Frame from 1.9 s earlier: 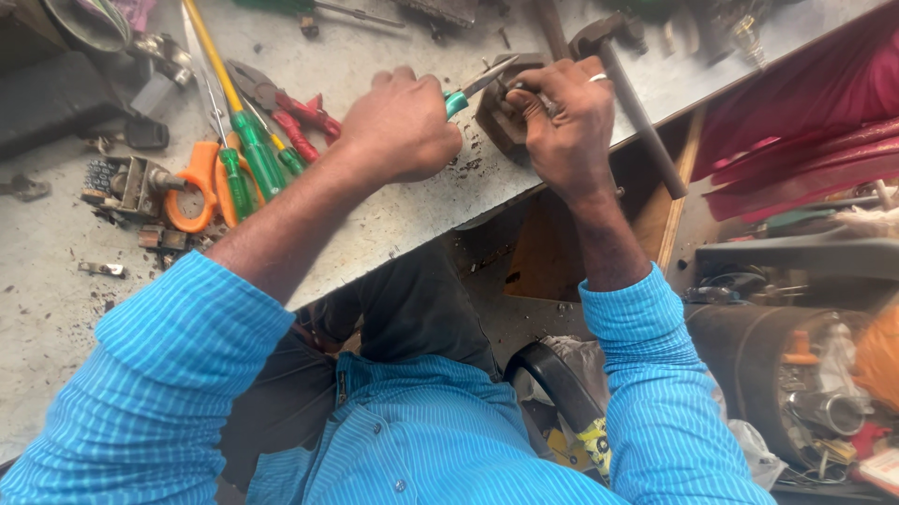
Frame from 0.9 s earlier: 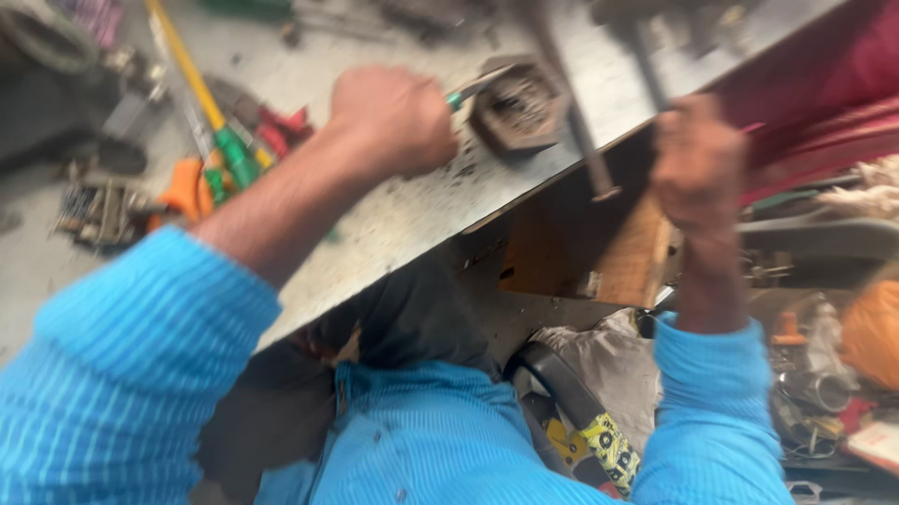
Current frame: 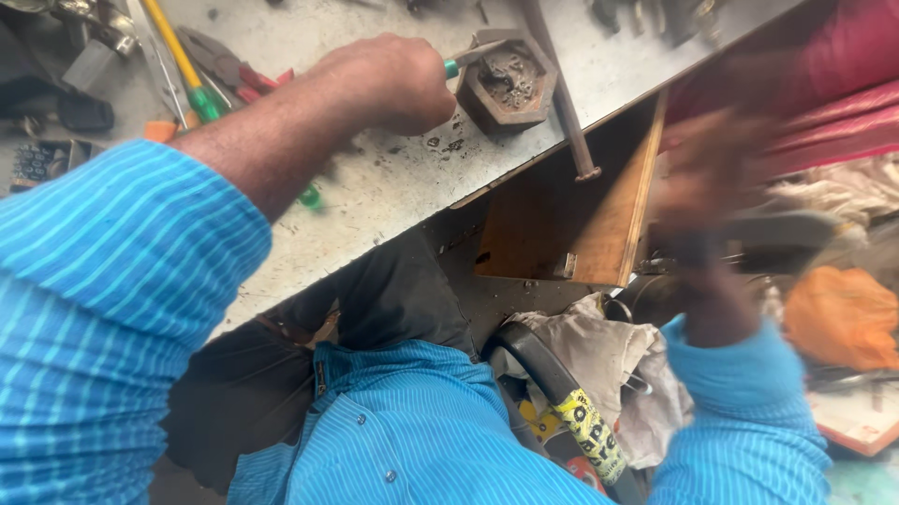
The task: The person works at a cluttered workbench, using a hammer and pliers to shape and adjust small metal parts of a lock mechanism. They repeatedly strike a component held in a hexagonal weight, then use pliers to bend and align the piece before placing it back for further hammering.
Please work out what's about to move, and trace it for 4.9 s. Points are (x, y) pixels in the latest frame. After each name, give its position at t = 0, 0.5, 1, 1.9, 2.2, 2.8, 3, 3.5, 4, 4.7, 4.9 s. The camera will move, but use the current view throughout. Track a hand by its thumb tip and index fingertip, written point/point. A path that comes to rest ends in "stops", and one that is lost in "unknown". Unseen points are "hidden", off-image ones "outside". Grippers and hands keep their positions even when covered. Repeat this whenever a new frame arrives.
green-handled needle-nose pliers: (451, 67) (461, 63) (455, 60) (447, 73) (452, 60) (392, 75) (403, 75) (436, 65) (438, 61) (445, 60) (446, 59)
metal hammer: (737, 126) (556, 116) (580, 92) (595, 94) (595, 94) (595, 94) (595, 94) (577, 65) (611, 64) (588, 71) (707, 67)
small metal strip with black fitting: (496, 74) (500, 69) (504, 64) (499, 62) (498, 52) (449, 61) (459, 64) (486, 71) (488, 66) (495, 64) (497, 69)
left hand: (429, 97)/(411, 109) (444, 92)/(426, 96) (427, 88)/(417, 96) (419, 94)/(408, 85) (428, 86)/(411, 97) (376, 102)/(356, 101) (398, 104)/(373, 102) (406, 101)/(396, 108) (414, 98)/(403, 101) (422, 100)/(409, 101) (426, 101)/(412, 100)
right hand: (660, 137)/(657, 122) (610, 168)/(613, 111) (604, 131)/(618, 76) (494, 70)/(509, 54) (491, 61)/(512, 62) (456, 78)/(473, 68) (458, 74)/(474, 63) (567, 60)/(576, 43) (627, 96)/(631, 79) (631, 118)/(616, 76) (653, 119)/(655, 68)

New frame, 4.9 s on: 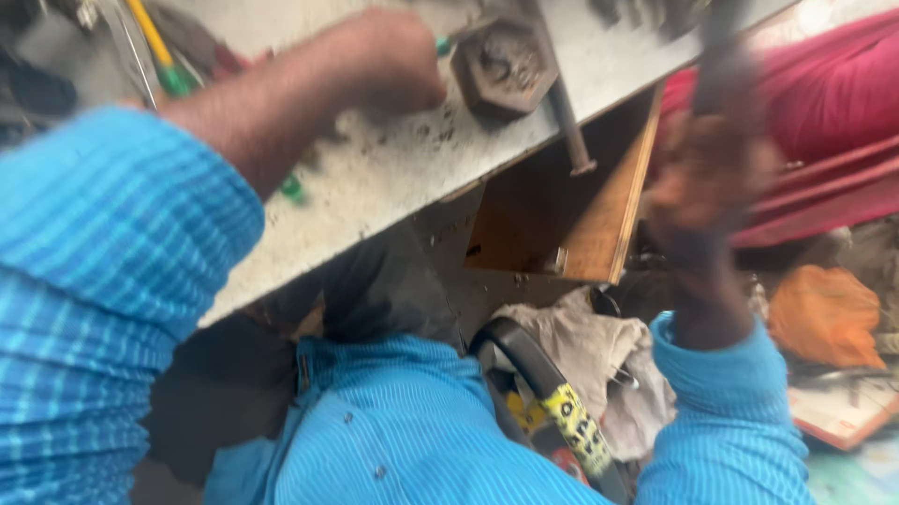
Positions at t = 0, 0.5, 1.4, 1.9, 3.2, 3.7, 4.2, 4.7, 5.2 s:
green-handled needle-nose pliers: (441, 46) (444, 47) (433, 64) (441, 68) (430, 90) (426, 116) (417, 121) (402, 125) (295, 22)
metal hammer: (719, 63) (580, 96) (683, 78) (767, 80) (587, 54) (587, 74) stops
small metal strip with black fitting: (494, 59) (497, 58) (501, 56) (502, 54) (512, 49) (507, 75) (486, 59) (462, 49) outside
left hand: (419, 91)/(404, 89) (425, 90)/(409, 84) (401, 102)/(395, 89) (418, 113)/(408, 92) (443, 124)/(422, 138) (435, 148)/(417, 162) (400, 168)/(430, 165) (393, 173)/(426, 154) (356, 81)/(329, 83)
right hand: (657, 117)/(662, 63) (621, 165)/(632, 105) (687, 137)/(691, 80) (681, 139)/(721, 82) (593, 101)/(598, 59) (496, 103)/(522, 51) (481, 71)/(499, 33) (466, 71)/(476, 53) (431, 26)/outside

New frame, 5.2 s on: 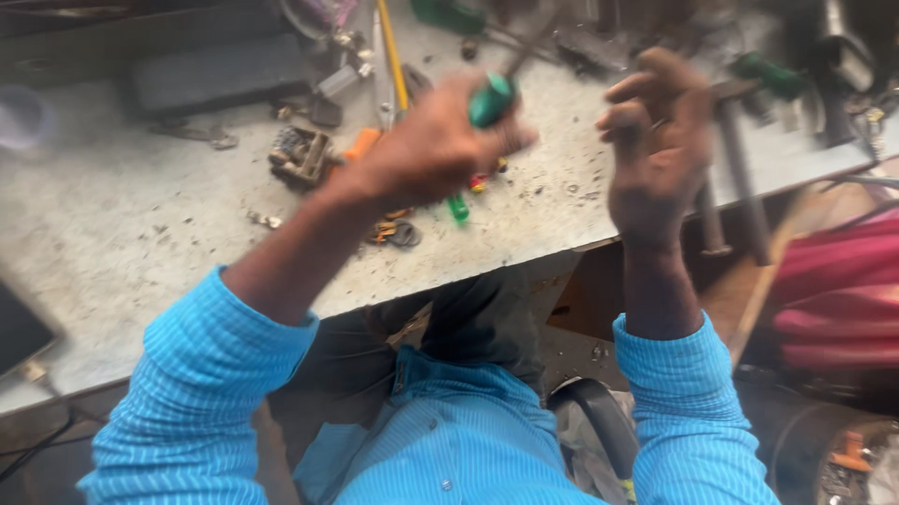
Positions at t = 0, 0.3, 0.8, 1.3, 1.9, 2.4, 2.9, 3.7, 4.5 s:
green-handled needle-nose pliers: (499, 90) (418, 24) (406, 25) (439, 61) (452, 77) (461, 86) (467, 101) (465, 126) (454, 106)
red-handled combination pliers: (450, 117) (450, 117) (516, 105) (527, 107) (538, 98) (547, 103) (565, 111) (564, 177) (604, 143)
small metal strip with black fitting: (571, 61) (535, 13) outside outside outside (528, 9) (546, 23) (550, 90) (545, 92)
left hand: (533, 139)/(507, 137) (463, 61)/(433, 70) (442, 61)/(419, 74) (465, 98)/(450, 109) (475, 113)/(459, 118) (494, 132)/(469, 124) (498, 151)/(468, 143) (477, 186)/(450, 166) (423, 110)/(423, 103)
right hand: (605, 106)/(623, 76) (487, 142)/(485, 114) (530, 135)/(523, 116) (520, 122)/(539, 119) (530, 112)/(550, 97) (527, 123)/(521, 111) (539, 110)/(548, 114) (548, 198)/(532, 200) (626, 174)/(588, 143)

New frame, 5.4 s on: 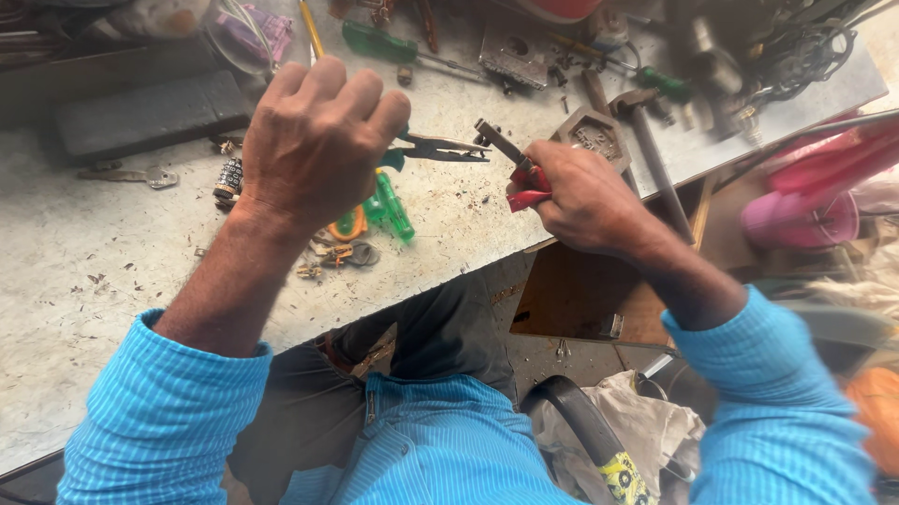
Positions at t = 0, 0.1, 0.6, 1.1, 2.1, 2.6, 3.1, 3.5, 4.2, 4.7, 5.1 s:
green-handled needle-nose pliers: (405, 147) (404, 149) (419, 145) (423, 154) (434, 149) (430, 156) (432, 144) (462, 198) (419, 199) (387, 203) (372, 167)
red-handled combination pliers: (527, 171) (526, 172) (523, 191) (492, 199) (511, 139) (535, 150) (545, 154) (543, 188) (505, 201) (486, 209) (498, 188)
small metal strip with black fitting: (480, 142) (480, 144) (489, 136) (475, 124) (460, 113) (486, 120) (494, 114) (511, 154) (465, 163) (434, 175) (426, 146)
left hand: (378, 93)/(378, 107) (379, 92)/(378, 108) (404, 143)/(400, 149) (458, 193)/(429, 180) (447, 203)/(437, 185) (435, 195)/(444, 170) (467, 178)/(435, 120) (482, 266)/(459, 248) (423, 266)/(403, 248) (392, 266)/(370, 246) (399, 192)/(368, 177)
right hand: (538, 191)/(528, 184) (536, 192)/(529, 182) (500, 207)/(505, 214) (500, 216)/(479, 239) (496, 139)/(515, 130) (525, 174)/(522, 162) (519, 177)/(527, 168) (500, 207)/(529, 201) (506, 258)/(495, 230) (473, 263)/(478, 236) (484, 218)/(497, 200)

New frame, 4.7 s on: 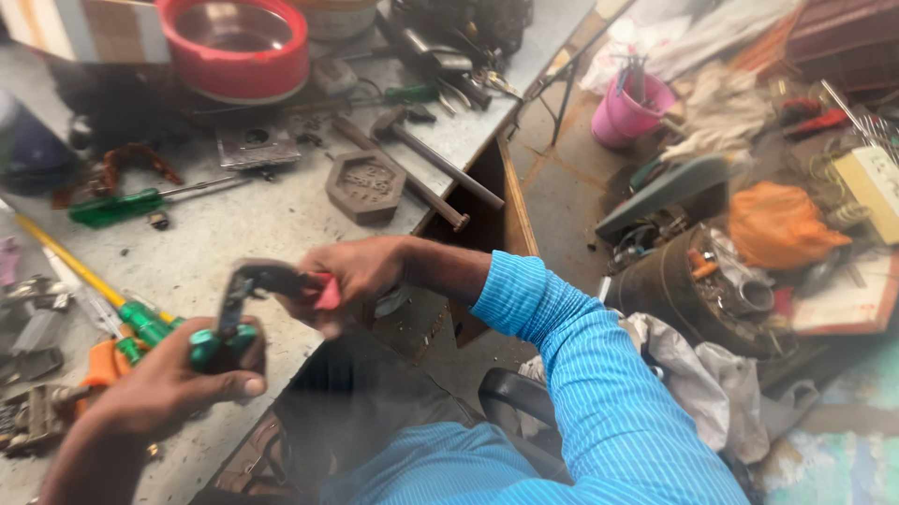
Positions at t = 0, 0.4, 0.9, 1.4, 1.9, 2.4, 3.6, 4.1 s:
green-handled needle-nose pliers: (225, 331) (194, 307) (201, 339) (159, 335) (125, 316) (181, 317) (160, 333) (199, 296)
red-handled combination pliers: (309, 285) (304, 264) (310, 350) (229, 383) (205, 356) (298, 305) (226, 388) (263, 330)
small metal strip with black fitting: (247, 283) (224, 265) (245, 323) (172, 322) (155, 291) (222, 283) (163, 313) (210, 259)
left hand: (260, 384)/(235, 377) (238, 311)/(197, 318) (226, 321)/(204, 330) (248, 330)/(222, 330) (203, 318)/(180, 306) (218, 309)/(194, 307) (239, 336)/(215, 342) (251, 312)/(236, 292)
right hand: (322, 338)/(322, 309) (308, 295)/(311, 274) (314, 371)/(327, 386) (256, 384)/(248, 437) (211, 401)/(181, 407) (299, 319)/(270, 302) (252, 363)/(250, 439) (271, 332)/(259, 369)

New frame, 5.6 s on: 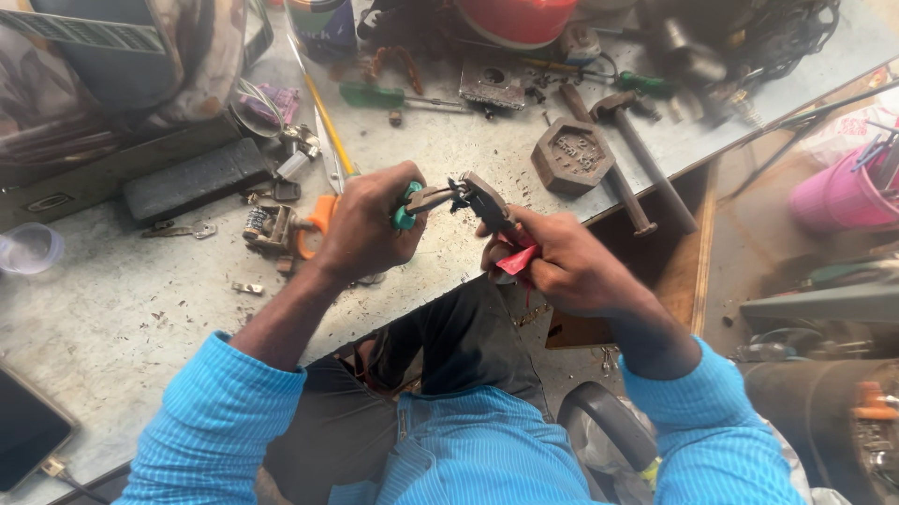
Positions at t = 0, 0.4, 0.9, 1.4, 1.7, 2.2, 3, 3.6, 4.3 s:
green-handled needle-nose pliers: (414, 205) (421, 209) (394, 215) (396, 210) (402, 201) (415, 174) (453, 186) (462, 194) (424, 167)
red-handled combination pliers: (511, 233) (518, 239) (477, 234) (490, 210) (495, 181) (498, 139) (537, 180) (533, 224) (542, 138)
small metal strip with black fitting: (458, 194) (467, 200) (428, 191) (434, 179) (425, 165) (433, 119) (491, 150) (500, 170) (501, 132)
left hand: (425, 207)/(417, 203) (421, 208)/(417, 208) (420, 225)/(399, 222) (409, 231)/(410, 206) (416, 226)/(412, 193) (443, 196)/(432, 198) (464, 209)/(451, 203) (484, 226)/(460, 217) (459, 193)/(435, 190)
right hand: (527, 253)/(493, 236) (533, 257)/(496, 228) (501, 266)/(469, 217) (475, 231)/(496, 204) (495, 184)/(519, 164) (515, 137)/(526, 124) (534, 189)/(541, 181) (537, 232)/(523, 253) (565, 146)/(551, 140)

